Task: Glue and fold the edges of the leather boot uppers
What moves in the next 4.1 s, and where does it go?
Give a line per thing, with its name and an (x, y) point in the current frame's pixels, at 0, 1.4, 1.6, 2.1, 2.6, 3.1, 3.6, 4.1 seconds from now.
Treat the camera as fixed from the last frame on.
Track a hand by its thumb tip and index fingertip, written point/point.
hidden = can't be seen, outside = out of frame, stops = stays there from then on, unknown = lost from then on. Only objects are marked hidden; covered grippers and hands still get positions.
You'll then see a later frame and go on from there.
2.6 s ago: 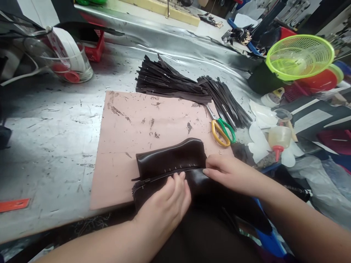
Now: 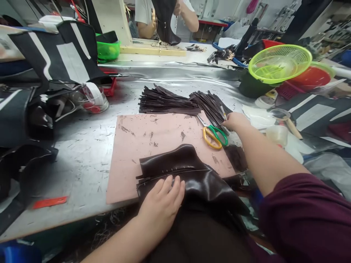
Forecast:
dark brown leather boot upper with strap: (188, 181) (180, 175) stops
thin white marking pen: (224, 113) (182, 178) (182, 178) (182, 177) (185, 173) stops
left hand: (178, 199)/(184, 184) (168, 203)/(173, 186) stops
right hand: (224, 124)/(225, 123) (169, 177)/(168, 180) (170, 176)/(169, 181) (170, 177)/(169, 182) (172, 172)/(173, 178) stops

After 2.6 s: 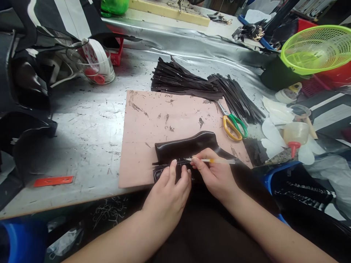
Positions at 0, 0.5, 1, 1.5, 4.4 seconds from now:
dark brown leather boot upper with strap: (197, 160) (197, 160) (198, 160) (198, 160) (213, 155)
left hand: (184, 190)/(190, 172) (184, 190)/(190, 173) (184, 190)/(190, 173) (184, 190)/(190, 173) (190, 177)/(184, 167)
right hand: (194, 159)/(194, 165) (195, 159)/(196, 167) (196, 160)/(196, 168) (196, 160)/(196, 167) (269, 136)/(257, 127)

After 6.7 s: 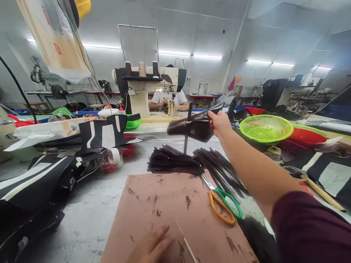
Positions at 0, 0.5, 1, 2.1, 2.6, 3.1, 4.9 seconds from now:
thin white marking pen: (186, 243) (185, 204) (188, 190) stops
dark zipper strip: hidden hidden hidden hidden (180, 254) (195, 254) (179, 258)
left hand: (164, 250)/(173, 233) (171, 202)/(171, 206) (176, 179)/(174, 182) (189, 174)/(183, 171) (159, 201)/(160, 203) (175, 256)/outside (2, 160)/outside
right hand: (205, 111)/(207, 114) (213, 202)/(213, 193) (188, 175)/(184, 175) unknown

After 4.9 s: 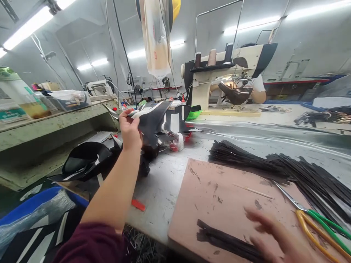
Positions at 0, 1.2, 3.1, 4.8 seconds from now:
dark brown leather boot upper with gold buckle: (152, 121) (222, 139) (226, 157) (231, 190)
dark zipper strip: (233, 243) (233, 243) (256, 242) (261, 247)
left hand: (138, 120)/(131, 111) (217, 153)/(213, 147) (213, 173)/(206, 164) (232, 218)/(227, 193)

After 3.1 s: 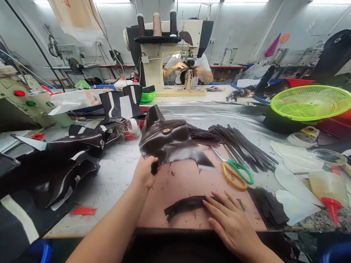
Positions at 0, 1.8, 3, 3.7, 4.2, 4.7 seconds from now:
dark brown leather boot upper with gold buckle: (170, 140) (176, 169) (178, 172) (180, 172) (182, 170) (180, 168)
dark zipper strip: (197, 202) (196, 207) (193, 210) (195, 211) (190, 211) (193, 208)
left hand: (159, 159)/(154, 151) (176, 194)/(175, 173) (164, 242)/(173, 224) (167, 242)/(174, 225) (179, 236)/(178, 214) (187, 243)/(188, 214)
right hand: (210, 219)/(199, 203) (180, 193)/(181, 194) (181, 205)/(184, 216) (185, 208)/(185, 216) (195, 201)/(201, 184) (194, 196)/(197, 192)

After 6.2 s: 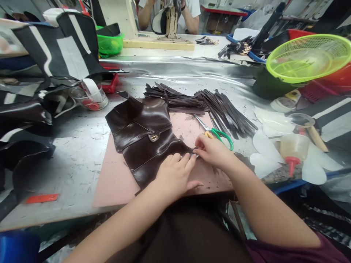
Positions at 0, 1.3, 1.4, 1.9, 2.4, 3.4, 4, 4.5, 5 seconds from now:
dark brown leather boot upper with gold buckle: (147, 140) (144, 148) (143, 149) (143, 148) (140, 149) (144, 149) (146, 149) (145, 153) (144, 156)
scissors with yellow and green handles: (216, 135) (235, 160) (244, 199) (217, 220) (235, 214) (227, 133) stops
left hand: (201, 185)/(193, 159) (190, 179)/(195, 181) (189, 178)/(195, 180) (183, 177)/(191, 179) (184, 175)/(191, 179) (189, 178)/(195, 170) (192, 181)/(191, 180) (193, 188)/(196, 188) (188, 190)/(191, 189)
right hand: (195, 150)/(197, 147) (232, 173)/(230, 150) (235, 202)/(230, 176) (204, 214)/(199, 204) (227, 202)/(216, 195) (226, 138)/(221, 125) (200, 181)/(193, 181) (197, 185)/(197, 191) (218, 198)/(222, 198)

